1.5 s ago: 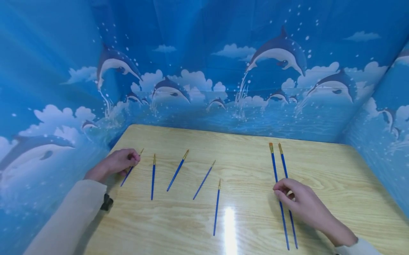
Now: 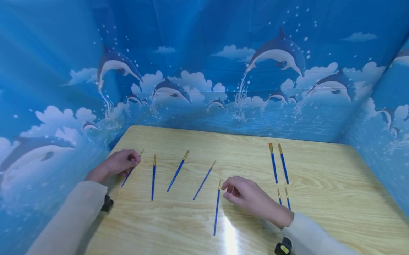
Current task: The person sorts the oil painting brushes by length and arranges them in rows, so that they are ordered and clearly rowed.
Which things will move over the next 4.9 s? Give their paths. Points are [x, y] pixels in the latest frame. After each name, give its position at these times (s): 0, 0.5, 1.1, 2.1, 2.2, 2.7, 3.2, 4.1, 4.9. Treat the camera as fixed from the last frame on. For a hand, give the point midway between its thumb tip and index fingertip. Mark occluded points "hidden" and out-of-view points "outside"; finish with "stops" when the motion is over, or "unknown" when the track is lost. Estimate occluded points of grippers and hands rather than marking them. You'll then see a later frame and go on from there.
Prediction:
thin blue paintbrush: [217, 208] [217, 208] [228, 203] [228, 198] [228, 198] [229, 197] [238, 184] [270, 180] [292, 193]
right hand: [222, 193] [212, 204] [221, 201] [223, 197] [223, 198] [224, 196] [233, 182] [265, 179] [287, 187]

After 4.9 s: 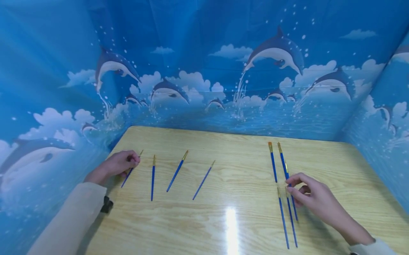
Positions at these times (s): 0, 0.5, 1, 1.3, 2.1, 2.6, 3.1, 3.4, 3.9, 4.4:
thin blue paintbrush: [291, 192] [297, 204] [300, 213] [300, 215] stops
right hand: [286, 186] [291, 197] [291, 204] [290, 206] [290, 208] [290, 207] [289, 189] [280, 180] [263, 173] [249, 167]

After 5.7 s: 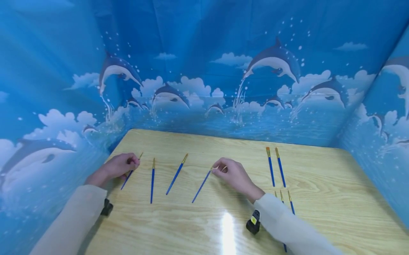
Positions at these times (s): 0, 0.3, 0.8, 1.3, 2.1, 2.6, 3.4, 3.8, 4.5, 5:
thin blue paintbrush: [203, 183] [203, 183] [203, 184] [212, 185] [219, 182] [219, 182] [231, 172] [252, 172] [288, 189] [301, 207]
right hand: [212, 170] [205, 173] [201, 179] [206, 181] [212, 182] [212, 183] [225, 168] [247, 168] [283, 184] [295, 196]

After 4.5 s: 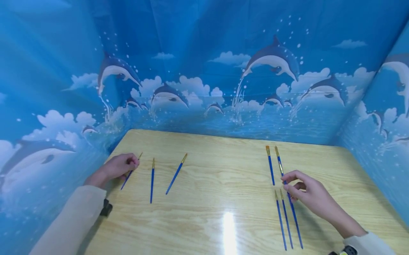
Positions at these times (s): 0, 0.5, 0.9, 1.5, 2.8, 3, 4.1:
thin blue paintbrush: [287, 188] [301, 206] [304, 214] [304, 218] stops
fine-tipped blue paintbrush: [131, 171] [131, 171] [131, 171] [131, 171] [127, 170] [124, 168] [123, 163]
left hand: [137, 166] [136, 166] [136, 166] [136, 166] [133, 163] [131, 164] [128, 162]
right hand: [282, 183] [294, 195] [296, 203] [296, 207] stops

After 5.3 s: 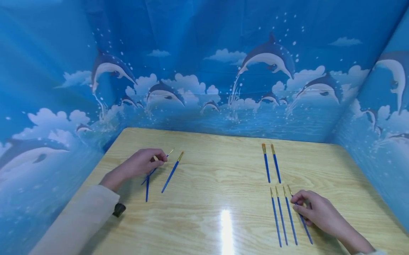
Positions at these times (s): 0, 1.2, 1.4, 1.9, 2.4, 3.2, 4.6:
fine-tipped blue paintbrush: [157, 167] [219, 196] [228, 202] [252, 215] [266, 216] stops
left hand: [164, 163] [225, 191] [232, 196] [252, 208] [266, 209] [265, 207] [186, 165]

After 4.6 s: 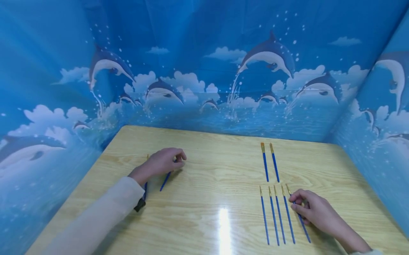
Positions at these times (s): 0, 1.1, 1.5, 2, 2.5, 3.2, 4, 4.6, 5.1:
wide-tipped blue paintbrush: [171, 171] [176, 169] [179, 167] [179, 167] [180, 166] [194, 166] [204, 165] [232, 161] [250, 158]
left hand: [185, 163] [185, 165] [187, 167] [184, 169] [185, 167] [200, 164] [212, 162] [236, 160] [252, 156]

